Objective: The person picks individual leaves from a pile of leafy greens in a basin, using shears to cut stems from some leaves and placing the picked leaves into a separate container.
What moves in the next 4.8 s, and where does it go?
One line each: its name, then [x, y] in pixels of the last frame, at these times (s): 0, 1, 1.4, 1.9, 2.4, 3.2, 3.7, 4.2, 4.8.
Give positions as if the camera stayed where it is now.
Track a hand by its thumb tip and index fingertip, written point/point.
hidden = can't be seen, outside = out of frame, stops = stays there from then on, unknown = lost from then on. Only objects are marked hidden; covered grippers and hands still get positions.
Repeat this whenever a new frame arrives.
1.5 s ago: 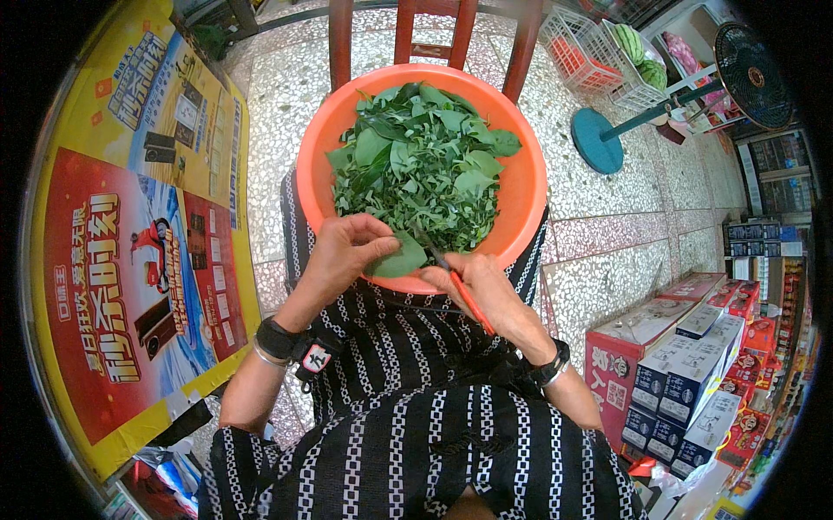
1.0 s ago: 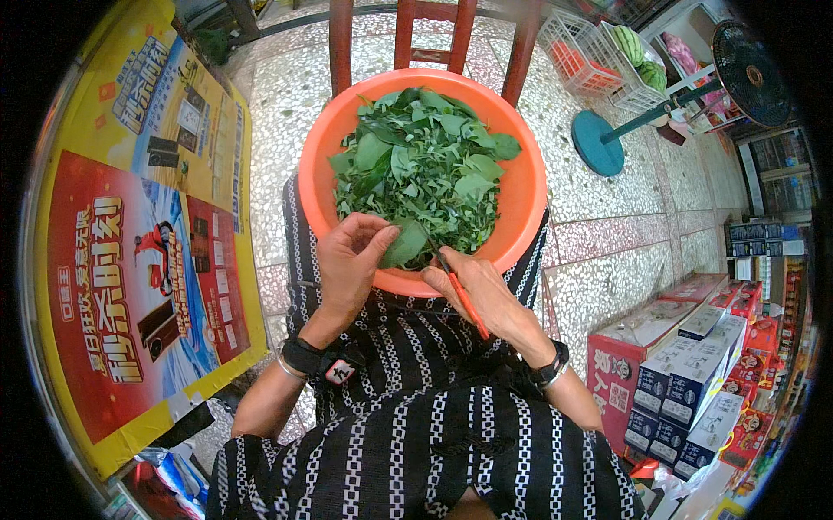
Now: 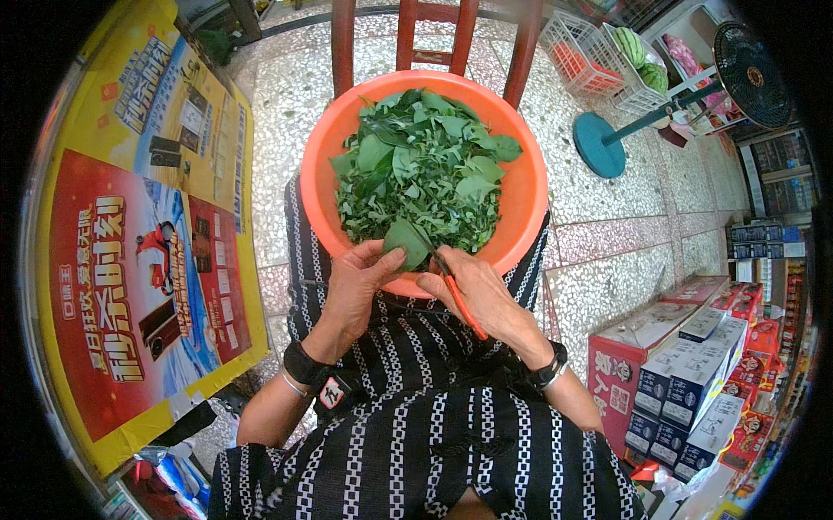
broad green leaf: [406, 244] [398, 245] [404, 242] [401, 243] [406, 253] [399, 238] [404, 245] [403, 249] [386, 233]
left hand: [395, 249]/[401, 241] [391, 244]/[394, 236] [394, 242]/[394, 233] [392, 245]/[393, 239] [396, 252]/[396, 244] [391, 246]/[394, 241] [400, 253]/[403, 244] [393, 256]/[396, 249] [381, 246]/[383, 236]

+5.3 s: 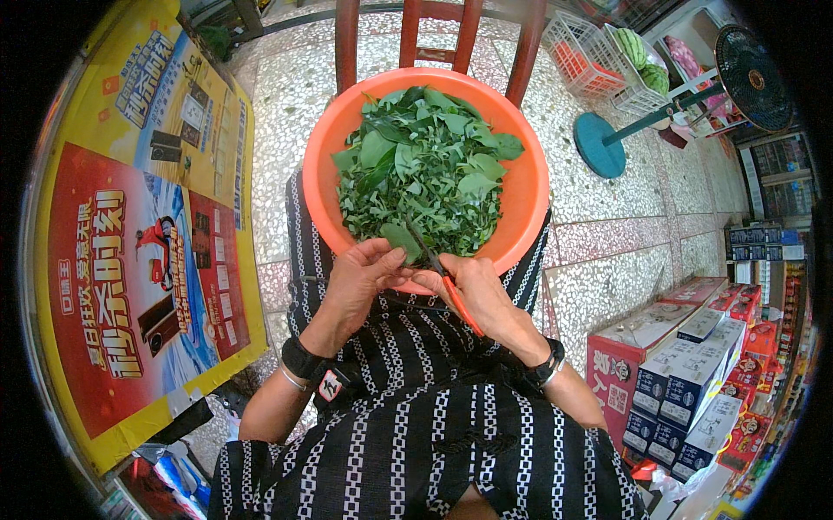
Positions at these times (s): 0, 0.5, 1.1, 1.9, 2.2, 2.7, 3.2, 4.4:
left hand: [398, 250]/[401, 249] [396, 254]/[395, 246] [383, 247]/[385, 240] [384, 248]/[386, 244] [390, 256]/[392, 252] [386, 243]/[387, 238] [384, 238]/[384, 233] [395, 244]/[390, 216]
right hand: [420, 275]/[442, 276] [412, 292]/[437, 265] [412, 288]/[430, 260] [414, 291]/[435, 264] [412, 291]/[437, 274] [415, 287]/[434, 259] [418, 282]/[436, 268] [416, 288]/[439, 263]

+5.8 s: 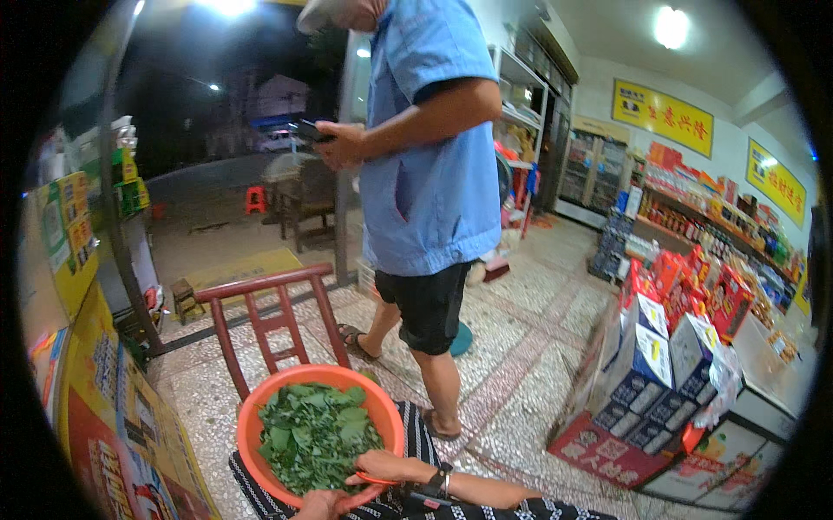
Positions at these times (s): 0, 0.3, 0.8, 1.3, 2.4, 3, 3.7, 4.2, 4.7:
orange-handled shears: [366, 478] [368, 470] [400, 447] [396, 449] [352, 429] [357, 448] [359, 448] [355, 446] [356, 458]
dark green leaf: hidden hidden hidden hidden [332, 434] [336, 462] [336, 462] [319, 463] [330, 472]
left hand: [345, 507]/[346, 498] [338, 513]/[340, 508] [342, 496]/[341, 469] [283, 467]/[285, 462] [322, 435]/[318, 435] [321, 464]/[320, 460] [324, 446]/[331, 446] [309, 445]/[321, 446] [324, 457]/[334, 460]
right hand: [348, 484]/[367, 474] [356, 477]/[367, 465] [381, 447]/[399, 455] [382, 451]/[401, 462] [344, 437]/[339, 426] [343, 448]/[346, 451] [347, 444]/[345, 450] [339, 445]/[342, 450] [338, 460]/[350, 461]

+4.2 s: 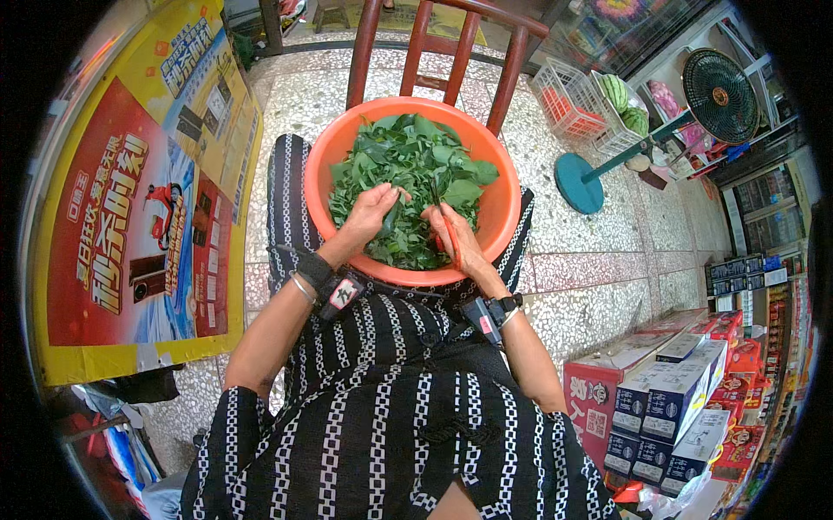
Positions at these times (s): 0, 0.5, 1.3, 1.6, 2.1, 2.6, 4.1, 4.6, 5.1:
orange-handled shears: [446, 222] [437, 237] [428, 239] [434, 235] [427, 244] [440, 244] [438, 229] stops
dark green leaf: [392, 217] [396, 235] [389, 237] [386, 238] [382, 249] [370, 244] [400, 221] [410, 204] [412, 206]
left hand: [397, 191]/[408, 200] [402, 214]/[411, 223] [399, 216]/[404, 220] [396, 217]/[402, 216] [398, 225]/[403, 223] [376, 214]/[373, 199] [400, 223]/[400, 219] [399, 215]/[405, 201] [400, 200]/[406, 201]
right hand: [431, 211]/[428, 217] [417, 227]/[426, 236] [406, 235]/[426, 237] [410, 227]/[429, 240] [406, 240]/[433, 252] [417, 234]/[445, 249] [420, 223]/[426, 235] [428, 212]/[426, 220] [431, 206]/[432, 219]

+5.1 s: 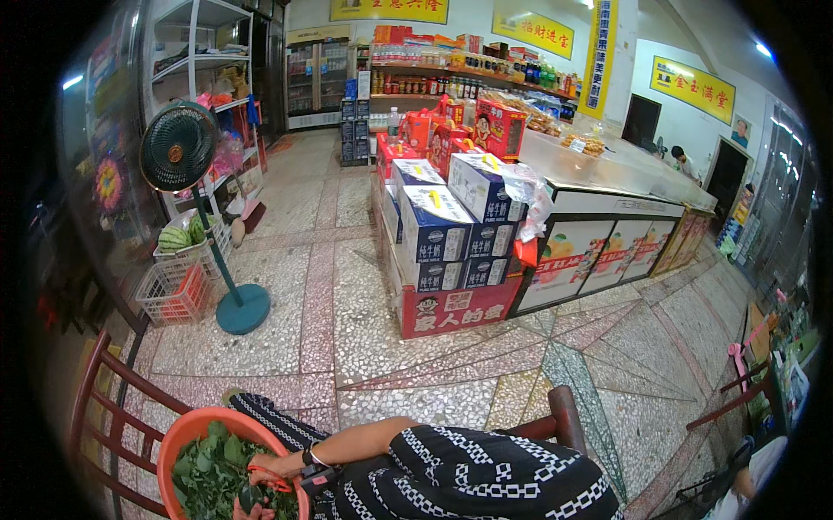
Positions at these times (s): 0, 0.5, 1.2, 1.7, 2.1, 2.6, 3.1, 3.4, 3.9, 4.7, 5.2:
orange-handled shears: [269, 478] [264, 475] [276, 481] [262, 483] [262, 486] [261, 489] stops
dark green leaf: [249, 495] [245, 492] [269, 499] [270, 505] [245, 510] [249, 507] [253, 510] [250, 510] [251, 511] [258, 510] [250, 512]
left hand: [244, 504]/[246, 497] [241, 500]/[241, 492] [267, 509]/[268, 505] [265, 511]/[268, 509] [250, 517]/[247, 513] [254, 516]/[251, 511] [256, 518]/[252, 513] [252, 516]/[249, 510] [252, 516]/[249, 511] [255, 515]/[253, 510] [252, 518]/[246, 511]
right hand: [246, 481]/[257, 481] [243, 479]/[253, 480] [260, 491]/[270, 488] [257, 495]/[269, 491] [253, 501]/[260, 489] [255, 507]/[264, 488] [257, 513]/[273, 492] stops

